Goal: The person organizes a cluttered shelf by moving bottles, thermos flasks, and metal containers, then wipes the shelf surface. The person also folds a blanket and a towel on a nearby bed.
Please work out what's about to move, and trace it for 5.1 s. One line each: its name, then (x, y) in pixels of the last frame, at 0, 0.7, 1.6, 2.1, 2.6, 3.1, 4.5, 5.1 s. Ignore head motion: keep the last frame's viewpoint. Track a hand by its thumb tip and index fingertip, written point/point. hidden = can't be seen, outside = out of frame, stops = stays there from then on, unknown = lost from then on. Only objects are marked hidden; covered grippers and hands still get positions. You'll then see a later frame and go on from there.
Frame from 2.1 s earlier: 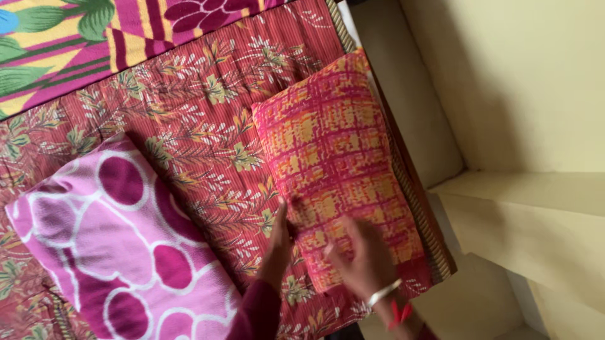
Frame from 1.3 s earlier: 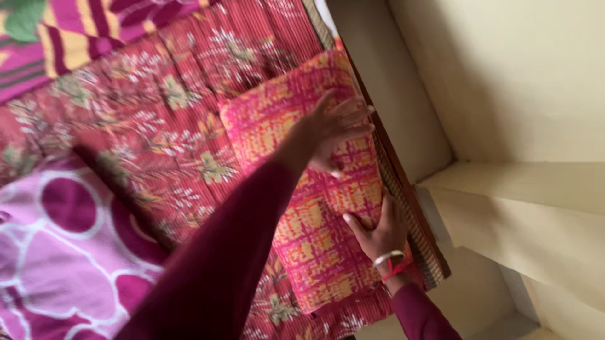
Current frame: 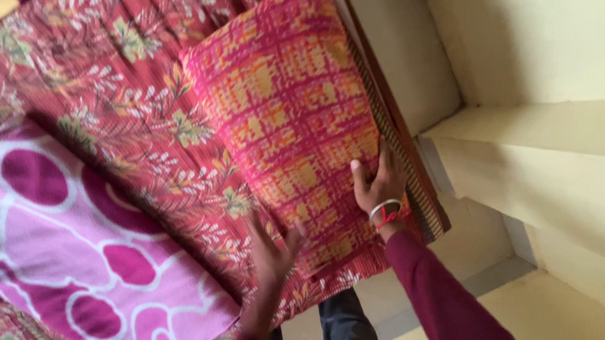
pink and orange patterned pillow: (293, 132) (300, 147) (290, 148) (291, 135) (303, 138) (294, 139) (295, 124) (295, 124)
left hand: (299, 224)/(250, 202) (300, 274)/(295, 271) (374, 256)/(376, 231) (419, 220)/(413, 220) (385, 230)/(398, 215) (289, 205)/(279, 191) (377, 229)/(365, 188) (406, 212)/(405, 184)
right hand: (354, 161)/(384, 135) (320, 270)/(318, 262) (378, 247)/(384, 229) (370, 241)/(383, 228) (422, 219)/(422, 211) (382, 159)/(383, 156) (257, 76)/(284, 31) (251, 67)/(232, 34)

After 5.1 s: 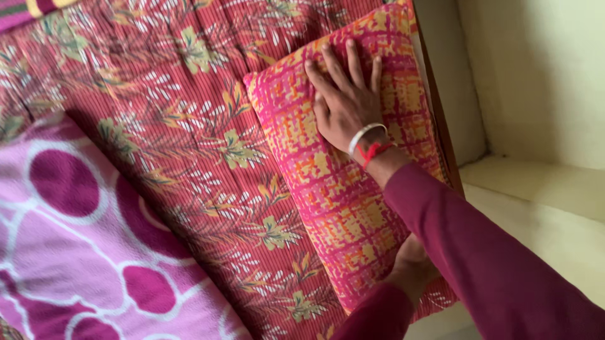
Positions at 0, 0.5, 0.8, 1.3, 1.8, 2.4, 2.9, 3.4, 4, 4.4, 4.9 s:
pink and orange patterned pillow: (352, 161) (352, 161) (359, 160) (368, 173) (368, 173) (368, 173) hidden hidden hidden hidden hidden
folded pink blanket with white swirls: (104, 250) (104, 250) (104, 250) (104, 250) (124, 269) (108, 293) (297, 201) (377, 187) (365, 175) stops
left hand: (450, 263)/(450, 232) (400, 267)/(394, 247) (377, 260)/(307, 231) (204, 288)/(165, 287) outside outside outside/(203, 301) (355, 311)/(352, 296) (387, 291)/(348, 262) (399, 262)/(371, 221) (409, 240)/(382, 204)
right hand: (323, 96)/(312, 62) (355, 117)/(389, 73) (409, 126)/(421, 115) (286, 232)/(298, 208) (178, 333)/(195, 292) outside/(179, 286) (467, 297)/(483, 215) (473, 249)/(467, 243) (391, 224)/(443, 183) (343, 178)/(375, 122) (295, 86)/(292, 27)

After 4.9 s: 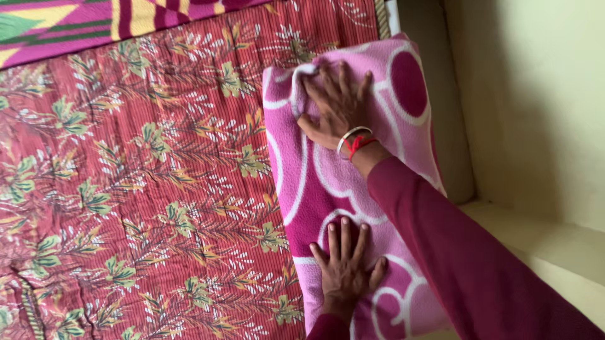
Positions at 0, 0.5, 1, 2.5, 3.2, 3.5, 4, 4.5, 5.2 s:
left hand: (383, 260)/(363, 225) (384, 261)/(363, 227) (387, 260)/(367, 226) outside/(242, 329) outside outside outside outside outside
right hand: (301, 118)/(305, 74) (276, 72)/(288, 54) (267, 106)/(281, 55) (289, 328)/(298, 290) outside outside outside outside outside

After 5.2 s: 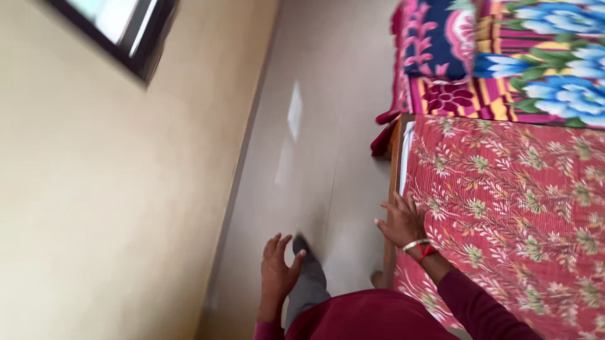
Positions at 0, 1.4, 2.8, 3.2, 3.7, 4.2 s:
left hand: (303, 251)/(289, 236) (408, 124)/(406, 118) (412, 126)/(414, 123) (411, 115)/(413, 116) (414, 118)/(420, 113) (401, 124)/(394, 128)
right hand: (376, 226)/(383, 208) (407, 130)/(415, 118) (416, 117)/(419, 115) (412, 112)/(415, 111) (392, 134)/(413, 131) (398, 154)/(402, 156)

